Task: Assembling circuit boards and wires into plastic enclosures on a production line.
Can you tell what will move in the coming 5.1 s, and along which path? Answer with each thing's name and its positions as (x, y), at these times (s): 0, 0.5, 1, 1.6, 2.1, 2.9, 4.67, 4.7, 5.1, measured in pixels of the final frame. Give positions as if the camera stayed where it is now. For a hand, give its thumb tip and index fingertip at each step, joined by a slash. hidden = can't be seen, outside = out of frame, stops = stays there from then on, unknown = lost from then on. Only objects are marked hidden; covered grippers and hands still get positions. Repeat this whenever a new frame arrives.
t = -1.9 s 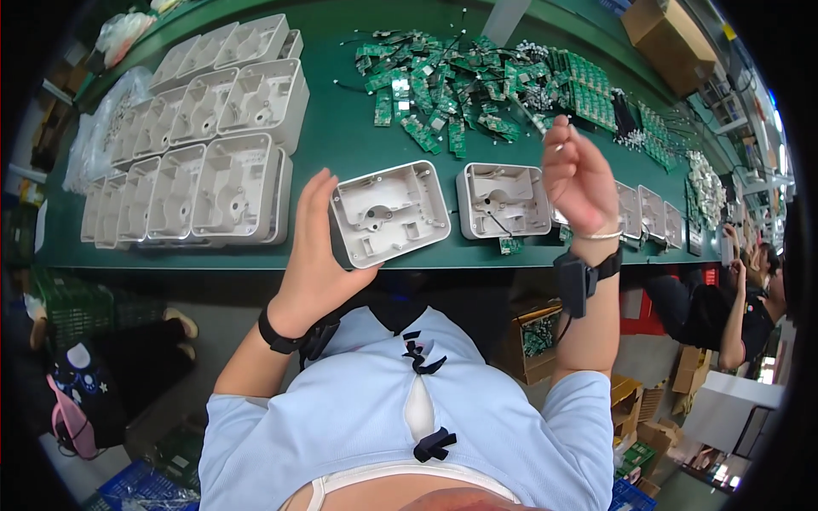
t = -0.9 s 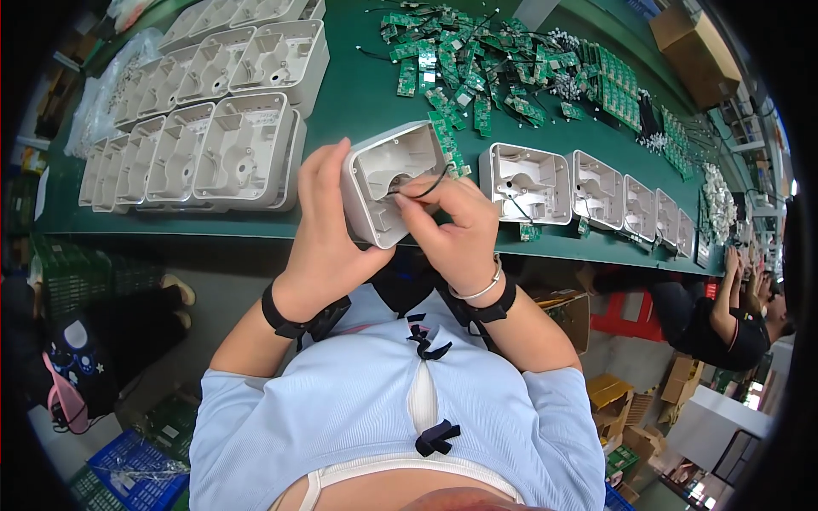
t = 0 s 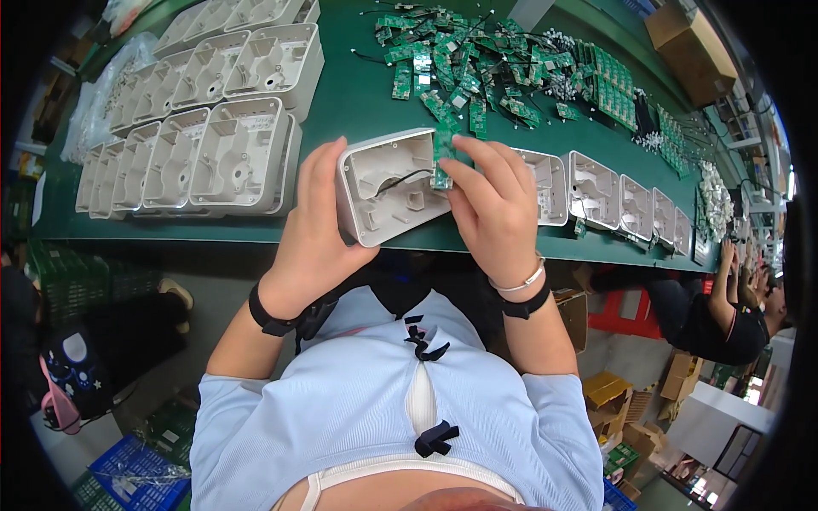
white plastic enclosure: (391, 185) (393, 182) (393, 182) (435, 185) (443, 186) (540, 203) stops
white plastic enclosure: (238, 151) (238, 151) (238, 151) (238, 151) (238, 151) (238, 151) (397, 198) (398, 198) (405, 195)
green circuit board with wire: (442, 158) (396, 246) (390, 245) (403, 243) (545, 250) stops
white plastic enclosure: (593, 190) (593, 190) (593, 190) (593, 190) (585, 182) (624, 200) (643, 215) stops
white plastic enclosure: (635, 208) (635, 208) (635, 208) (635, 208) (635, 208) (665, 218) stops
left hand: (372, 232)/(343, 138) (377, 234)/(334, 139) (368, 234)/(328, 143) (372, 227)/(371, 148) (376, 225)/(373, 149) (454, 255)/(459, 193) (376, 268)/(376, 247) (378, 266)/(379, 246) (383, 259)/(388, 243)
right hand: (461, 186)/(450, 163) (410, 260)/(405, 242) (393, 244)/(398, 223) (400, 241)/(403, 230) (552, 197)/(597, 183) (598, 215)/(618, 200) (526, 69)/(519, 60) (528, 60)/(521, 49) (570, 47)/(559, 38)

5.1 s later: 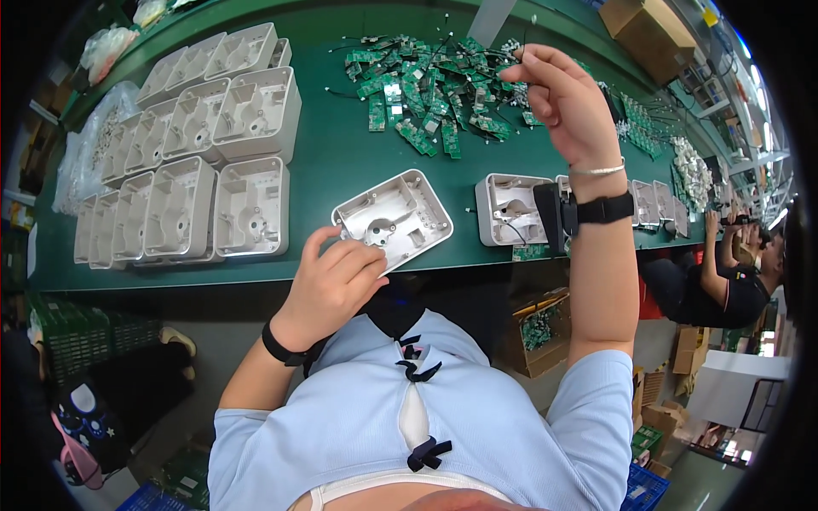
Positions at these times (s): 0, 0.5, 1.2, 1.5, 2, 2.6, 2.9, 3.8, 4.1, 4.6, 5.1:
white plastic enclosure: (392, 221) (394, 223) (391, 216) (390, 216) (395, 217) (391, 216) (394, 213) (395, 212) (391, 204) (429, 214) (449, 216)
green circuit board with wire: (527, 38) (444, 154) (427, 190) (438, 184) (421, 190) (424, 201) (409, 264) (406, 271) (408, 263) (434, 267) (532, 251)
left hand: (380, 284)/(382, 268) (376, 281)/(338, 200) (386, 270)/(351, 178) (386, 270)/(352, 176) (386, 268)/(354, 180) (374, 268)/(350, 178) (371, 271)/(341, 181) (369, 270)/(333, 176) (359, 265)/(316, 177) (376, 266)/(354, 184) (391, 265)/(376, 203)
right hand: (526, 59)/(515, 51) (485, 144)/(470, 141) (416, 226)/(415, 218) (420, 225)/(419, 218) (403, 239)/(402, 231) (433, 220)/(426, 200) (422, 266)/(413, 256) (399, 269)/(397, 246) (388, 257)/(387, 241) (411, 267)/(414, 260) (477, 250)/(488, 225)

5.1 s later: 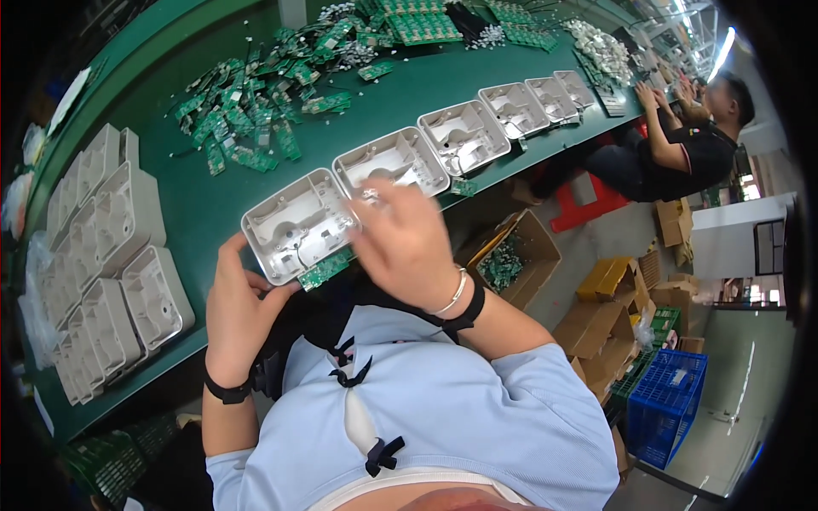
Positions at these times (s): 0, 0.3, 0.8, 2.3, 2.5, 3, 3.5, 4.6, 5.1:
white plastic enclosure: (390, 166) (390, 166) (460, 137) hidden hidden hidden (405, 154) stops
white plastic enclosure: (300, 226) (338, 211) (364, 178) (357, 181) stops
white plastic enclosure: (156, 298) (156, 298) (156, 298) (243, 252) stops
green circuit board with wire: hidden hidden hidden hidden hidden (282, 40) (302, 187) (276, 220) (267, 225)
white plastic enclosure: (464, 137) (489, 125) (512, 111) (504, 117) stops
left hand: (290, 289)/(250, 239) (318, 272)/(277, 222) (363, 237)/(334, 179) (262, 313)/(249, 304) (269, 314)/(256, 304) (266, 312)/(208, 275) (260, 306)/(185, 252) (266, 313)/(192, 252) (256, 310)/(189, 249)
right hand: (353, 242)/(347, 213) (441, 166)/(459, 137) (486, 135)/(496, 121) (317, 60)/(315, 56) (307, 31)/(309, 32) (319, 16)/(303, 28) (265, 240)/(258, 231) (260, 274)/(253, 270) (283, 240)/(277, 220)

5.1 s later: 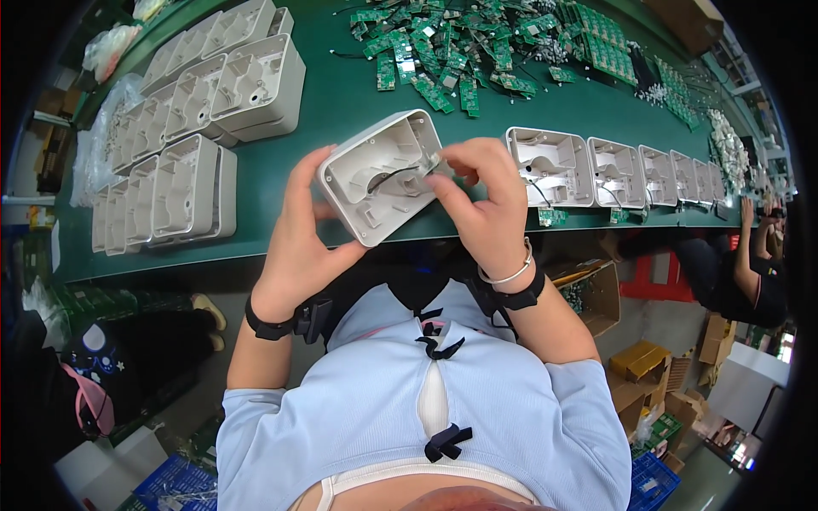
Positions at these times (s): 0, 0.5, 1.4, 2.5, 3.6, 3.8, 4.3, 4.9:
white plastic enclosure: (381, 176) (389, 175) (383, 172) (449, 167) stops
white plastic enclosure: (184, 187) (184, 187) (184, 187) (184, 185) (311, 181) (313, 183) (311, 184) (310, 189)
green circuit board with wire: (432, 162) (405, 234) (390, 238) (450, 219) stops
green circuit board with wire: hidden hidden hidden hidden hidden (535, 6) (424, 75) (368, 125)
left hand: (369, 239)/(329, 147) (365, 242)/(327, 150) (362, 241)/(326, 151) (210, 215)/(192, 215) (330, 242)/(315, 235) (333, 243)/(312, 224) (333, 240)/(248, 180) (341, 241)/(263, 172)
right hand: (435, 185)/(443, 163) (422, 243)/(422, 235) (402, 233)/(391, 221) (478, 206)/(467, 191) (551, 44)/(553, 39) (560, 41)/(553, 40) (392, 143)/(386, 135) (348, 192)/(343, 181)

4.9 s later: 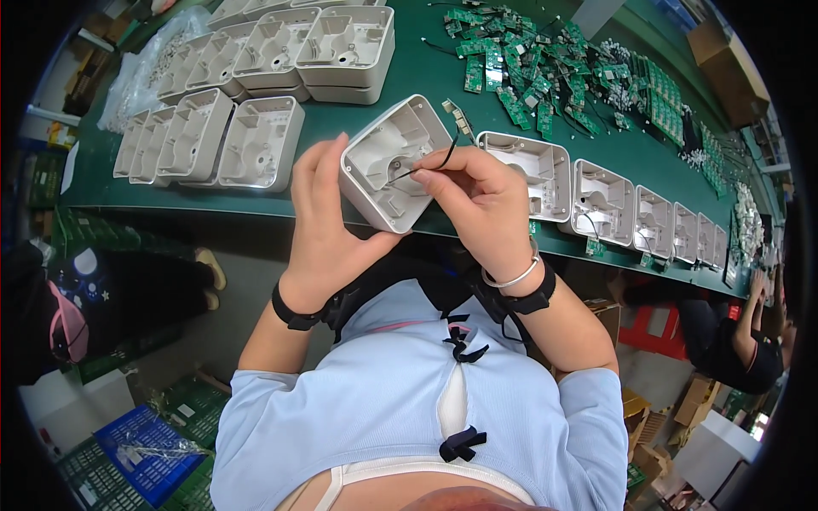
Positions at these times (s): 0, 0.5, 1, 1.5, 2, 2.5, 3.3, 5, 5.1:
white plastic enclosure: (602, 203) (602, 203) (602, 203) (602, 203) (602, 203) (602, 203) (602, 203) (659, 222) (660, 224)
white plastic enclosure: (394, 164) (398, 166) (392, 167) (387, 165) (395, 171) (393, 169) (409, 165) (534, 173) (534, 173)
green circuit board with wire: (458, 119) (422, 141) (429, 136) (419, 167) (397, 235) (386, 236) (385, 223) (519, 220) (519, 220)
left hand: (396, 225)/(344, 134) (400, 226)/(351, 139) (387, 225)/(345, 135) (387, 229)/(338, 132) (382, 237)/(343, 136) (372, 232)/(336, 130) (352, 218)/(351, 174) (315, 184)/(291, 157) (282, 178)/(258, 164)
right hand: (422, 178)/(419, 165) (400, 194)/(403, 179) (435, 155)/(443, 132) (423, 180)/(422, 152) (409, 246)/(405, 230) (397, 231)/(399, 213) (408, 228)/(411, 215) (644, 218)/(661, 198) (639, 220)/(655, 198)

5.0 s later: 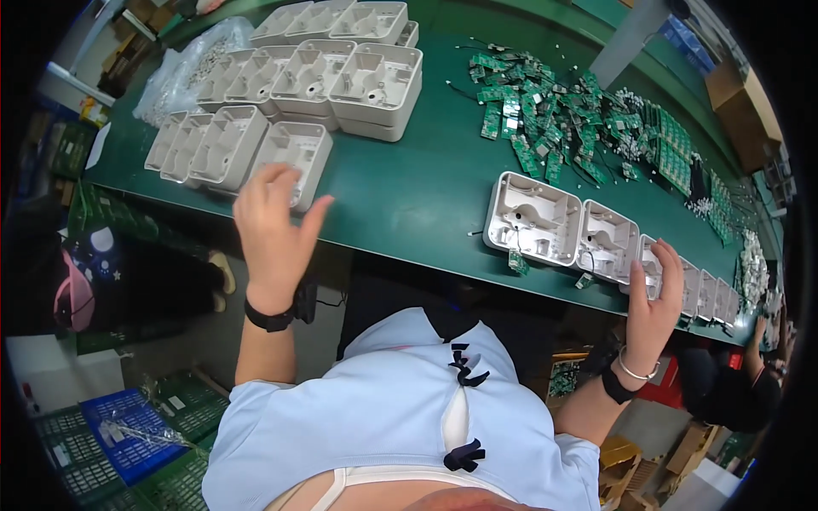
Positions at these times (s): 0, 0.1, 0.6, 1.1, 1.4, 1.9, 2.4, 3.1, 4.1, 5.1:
white plastic enclosure: (291, 162) (293, 160) (325, 182) (398, 193) (400, 196) (406, 198) (407, 202) stops
green circuit board with wire: hidden hidden hidden hidden (625, 93) (548, 146) (488, 203) (465, 211) (452, 198) (420, 241)
left hand: (335, 207)/(316, 180) (305, 197)/(285, 180) (325, 234)/(318, 234) (383, 249)/(374, 245) (386, 256)/(374, 211) (388, 253)/(346, 168) (393, 258)/(364, 170) (394, 260)/(365, 172) (387, 259)/(363, 169) (389, 266)/(362, 173)
right hand: (640, 265)/(659, 246) (635, 267)/(652, 246) (633, 227)/(641, 208) (600, 105)/(608, 127) (642, 88)/(634, 92) (583, 150)/(578, 131) (425, 231)/(423, 221) (418, 240)/(414, 233) (451, 221)/(457, 204) (426, 252)/(425, 229)

